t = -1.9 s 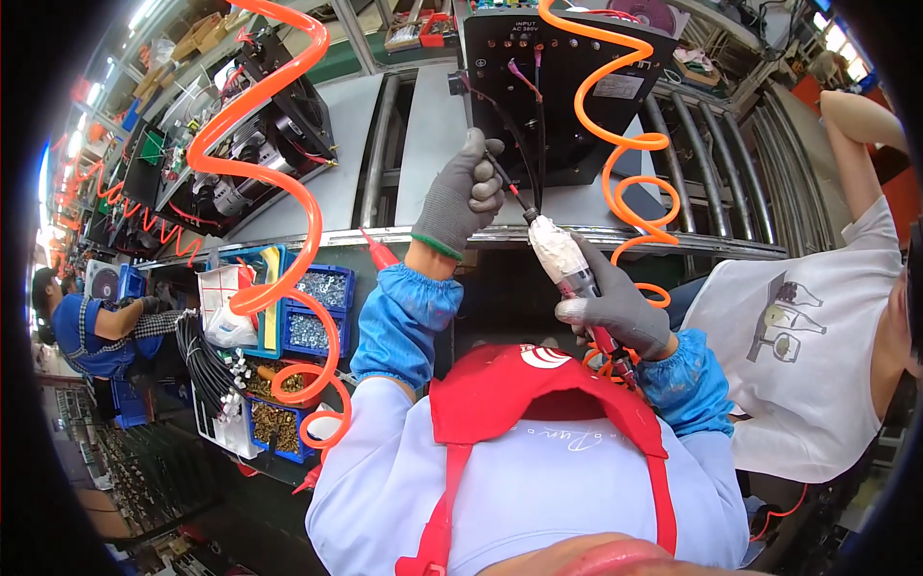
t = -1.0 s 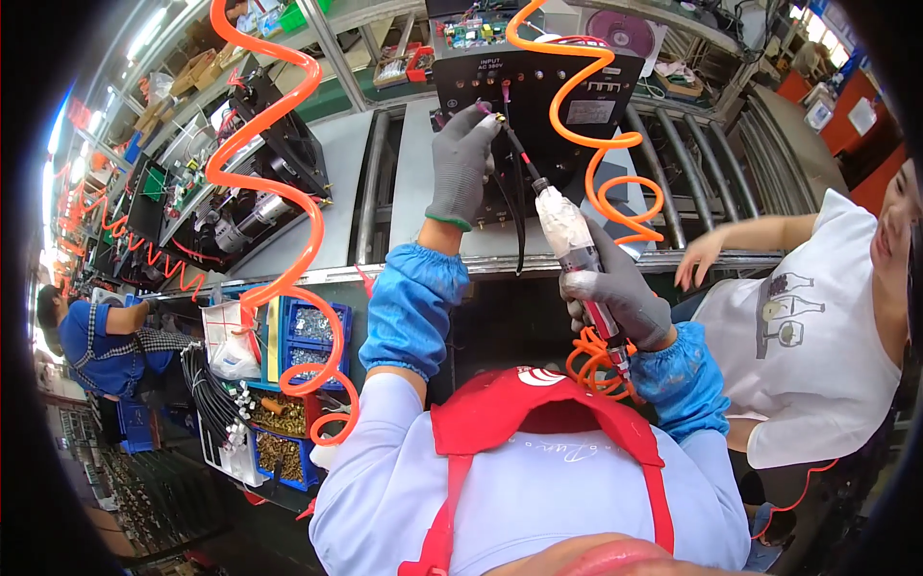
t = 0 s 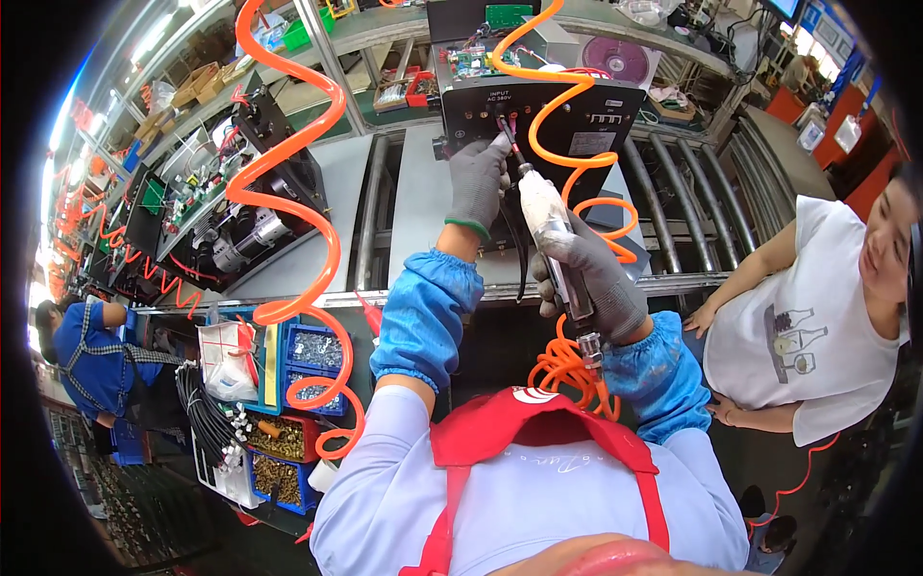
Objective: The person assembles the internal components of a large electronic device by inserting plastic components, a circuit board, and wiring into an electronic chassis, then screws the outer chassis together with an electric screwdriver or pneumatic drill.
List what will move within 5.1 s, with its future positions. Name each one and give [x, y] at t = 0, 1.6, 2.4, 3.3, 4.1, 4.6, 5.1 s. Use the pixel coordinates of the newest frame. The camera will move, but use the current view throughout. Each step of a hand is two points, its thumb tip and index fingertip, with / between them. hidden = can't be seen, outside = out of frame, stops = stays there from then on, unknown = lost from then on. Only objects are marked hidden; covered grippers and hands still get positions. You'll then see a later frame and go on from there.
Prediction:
pneumatic screwdriver with white taped body: [551, 223] [538, 313] [560, 289] [543, 266] [534, 224] [521, 223] [509, 245]
black power cable with pink terminals: [516, 230] [516, 227] [523, 218] [516, 210] [500, 236] [506, 235] [506, 225]
left hand: [505, 141]/[504, 154] [449, 202]/[458, 216] [467, 171]/[476, 178] [493, 162]/[501, 161] [493, 141]/[503, 148] [499, 142]/[508, 149] [492, 144]/[501, 151]
right hand: [549, 243]/[540, 211] [542, 357]/[536, 298] [571, 326]/[551, 281] [549, 312]/[535, 252] [532, 240]/[523, 217] [509, 227]/[512, 218] [486, 297]/[514, 226]

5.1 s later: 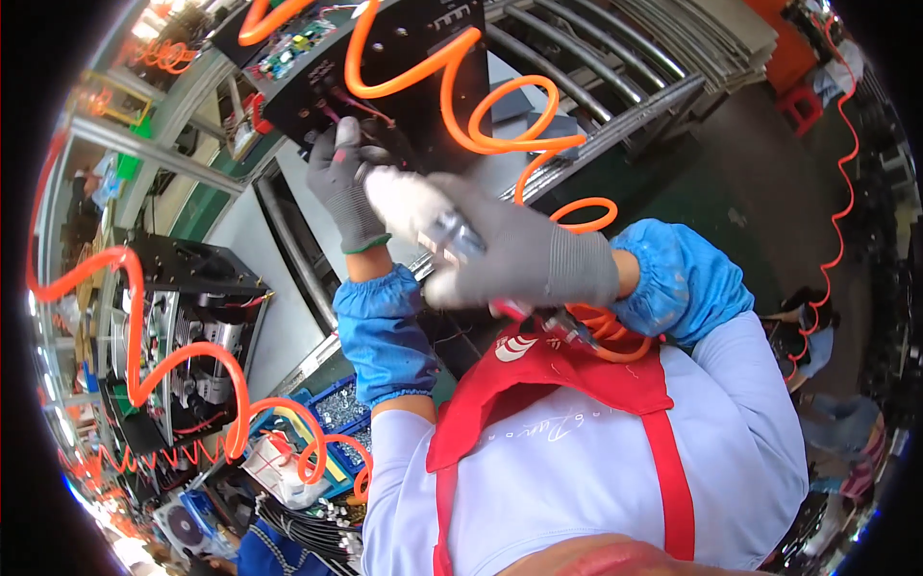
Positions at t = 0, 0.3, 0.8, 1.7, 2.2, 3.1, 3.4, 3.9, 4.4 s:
pneumatic screwdriver with white taped body: [430, 219] [562, 246] [740, 80] hidden hidden hidden hidden hidden hidden
black electronic chassis with compressor: [389, 86] [389, 86] [389, 86] [389, 86] [389, 86] [389, 86] [389, 86] [389, 86] [460, 21]
gray square pad: [551, 133] [551, 133] [551, 133] [551, 130] [546, 199] [511, 500] [519, 504] hidden hidden
gray square pad: [505, 102] [505, 102] [505, 102] [505, 102] [495, 106] [471, 435] [476, 469] stops
left hand: [346, 123]/[360, 121] [347, 125]/[357, 125] [332, 150]/[330, 154] [542, 166]/[541, 175] [547, 240]/[545, 240] [543, 480]/[545, 473] [563, 416]/[558, 417] [336, 188]/[326, 185] [514, 116]/[494, 122]
right hand: [444, 292]/[423, 192] [587, 304]/[552, 221] [737, 53]/[732, 63] [644, 28]/[630, 17] [501, 102]/[513, 108] [481, 410]/[483, 405] [474, 434]/[461, 431] outside outside

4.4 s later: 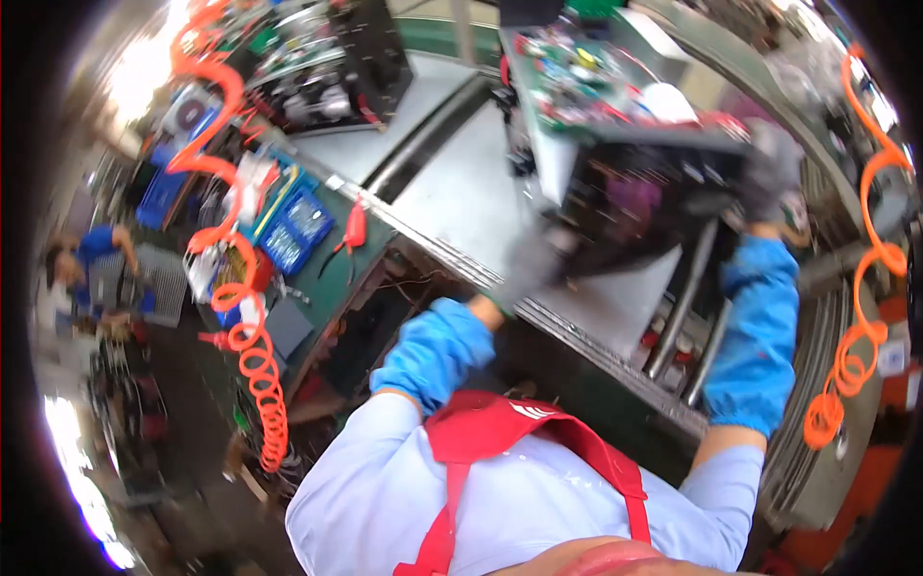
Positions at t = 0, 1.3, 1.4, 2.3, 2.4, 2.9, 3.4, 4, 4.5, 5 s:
black electronic chassis with compressor: [635, 158] [611, 211] [613, 202] [587, 208] [590, 196] [588, 200] [580, 254] [587, 229] [543, 196] [543, 196]
left hand: [570, 255]/[561, 241] [489, 186]/[495, 179] [487, 182]/[493, 176] [456, 165]/[440, 170] [470, 154]/[449, 162] [485, 140]/[489, 150] [456, 185]/[463, 177] [431, 176]/[446, 179] [418, 554]/[419, 551] outside
right hand: [753, 138]/[750, 126] [613, 342]/[624, 341] [613, 345]/[627, 343] [671, 341]/[668, 342] [688, 319]/[679, 327] [712, 295]/[703, 297] [705, 333]/[691, 335] [714, 317]/[708, 311] [526, 338]/[526, 332] [349, 455]/[356, 450]

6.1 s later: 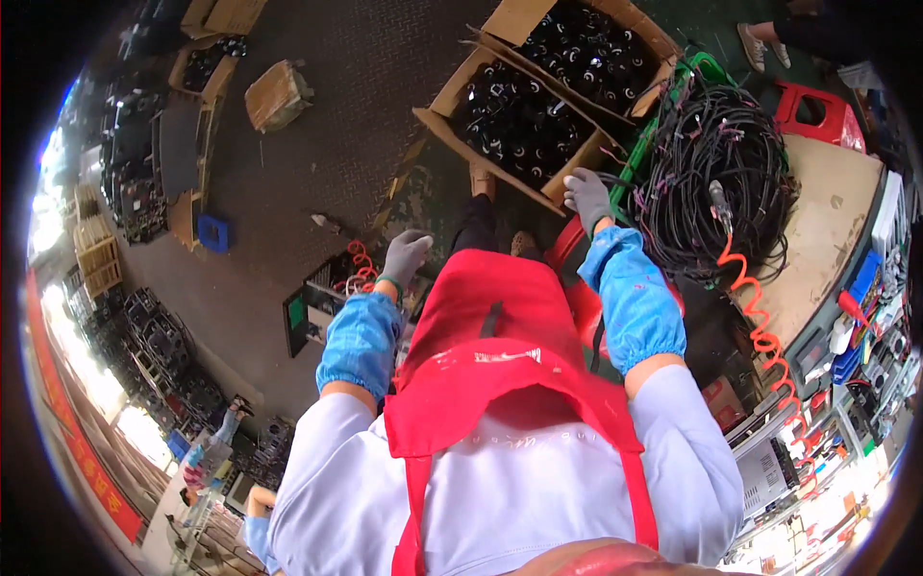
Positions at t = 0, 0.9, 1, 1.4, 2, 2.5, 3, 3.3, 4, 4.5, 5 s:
black caster wheels: hidden [506, 102] [513, 107] [511, 131] [480, 144] [416, 187] [535, 228] [597, 356] [713, 469] [812, 403] [813, 407]
black caster wheels: hidden hidden hidden [622, 69] [607, 77] [563, 245] [493, 431] [461, 412] [621, 454] [698, 464] [803, 412]
left hand: [432, 236]/[432, 234] [511, 121]/[506, 120] [510, 124]/[508, 126] [513, 154]/[514, 150] [493, 163]/[490, 161] [430, 200]/[434, 192] [512, 223]/[515, 212] [579, 334]/[584, 328] [708, 452]/[709, 446] [803, 393]/[807, 384] [760, 427]/[759, 424]
right hand: [569, 179]/[573, 170] [567, 65]/[571, 51] [567, 68]/[572, 54] [615, 55]/[615, 52] [606, 65]/[607, 72] [626, 236]/[619, 245] [504, 438]/[496, 433] [472, 425]/[470, 418] [624, 468]/[623, 459] [706, 473]/[704, 466] [808, 420]/[808, 412]

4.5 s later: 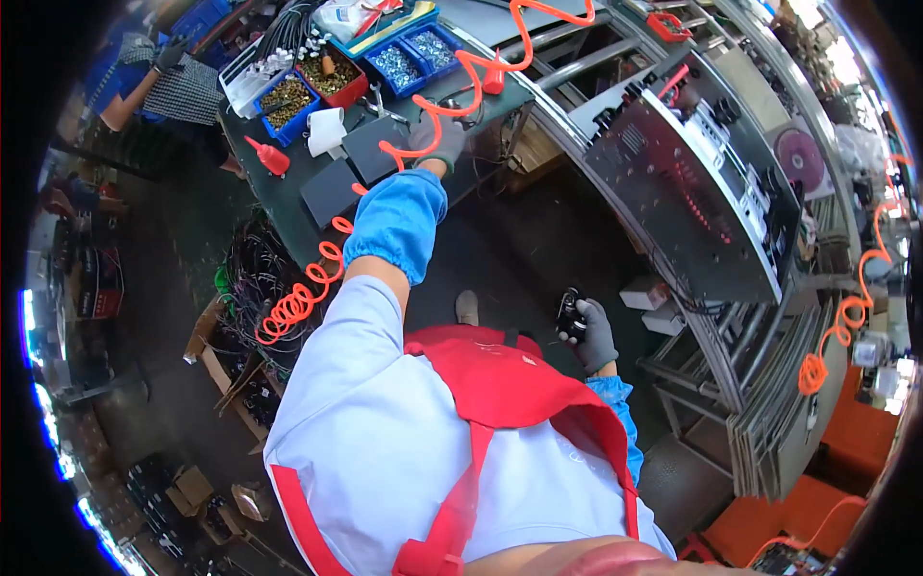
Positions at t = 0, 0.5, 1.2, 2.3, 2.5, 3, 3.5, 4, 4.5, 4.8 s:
pneumatic screwdriver with white taped body: hidden hidden hidden [843, 375] [843, 375] [826, 363] [808, 350] [787, 336] [629, 239] [616, 235]
black caster wheels: [571, 312] [491, 107] [467, 84] stops
handful of brass screws: hidden hidden hidden [299, 75] [339, 76] [500, 108] [728, 228] [682, 248] [565, 240] [543, 239]
left hand: [456, 126]/[447, 121] [474, 221]/[473, 221] [340, 91]/[337, 89] [300, 67]/[303, 68] [267, 11]/[267, 16] [541, 90]/[554, 124] [725, 217]/[729, 226] [699, 221]/[708, 236] [588, 202]/[598, 221] [563, 206]/[568, 225]
right hand: [582, 302]/[577, 299] [489, 99]/[489, 97] [496, 99]/[505, 92] [693, 325]/[696, 323] [796, 316]/[800, 317] [830, 278]/[834, 282] [783, 296]/[785, 287] [733, 352]/[732, 336] [633, 271]/[596, 259] [596, 276]/[588, 234]

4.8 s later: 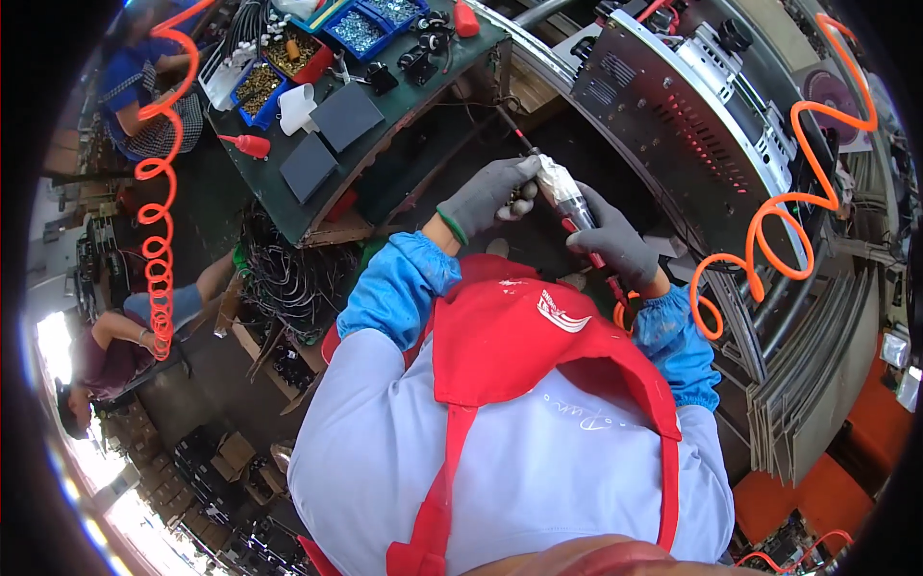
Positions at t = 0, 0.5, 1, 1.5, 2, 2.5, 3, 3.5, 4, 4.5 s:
pneumatic screwdriver with white taped body: [565, 199] [629, 241] [633, 251] [628, 252] [626, 230] [602, 199] [597, 190] [594, 206] [625, 262] [747, 349]
black caster wheels: [414, 65] [414, 65] [414, 65] [414, 65] [414, 65] [414, 65] [413, 62] [395, 75] [412, 76] [686, 176]
handful of brass screws: [513, 196] [523, 157] [532, 157] [535, 162] [526, 153] hidden hidden hidden hidden hidden
left hand: [534, 156]/[544, 177] [528, 132]/[538, 142] [534, 130]/[542, 137] [537, 130]/[542, 138] [536, 123]/[540, 133] [468, 115]/[478, 112] [420, 65]/[406, 55] [406, 84]/[413, 96] [387, 76]/[408, 91] [682, 181]/[685, 182]
right hand: [572, 238]/[570, 185] [616, 284]/[606, 230] [614, 294]/[610, 242] [604, 290]/[607, 238] [644, 252]/[599, 246] [604, 251]/[587, 205] [610, 248]/[597, 204] [608, 254]/[599, 216] [620, 302]/[614, 259] [680, 352]/[695, 295]

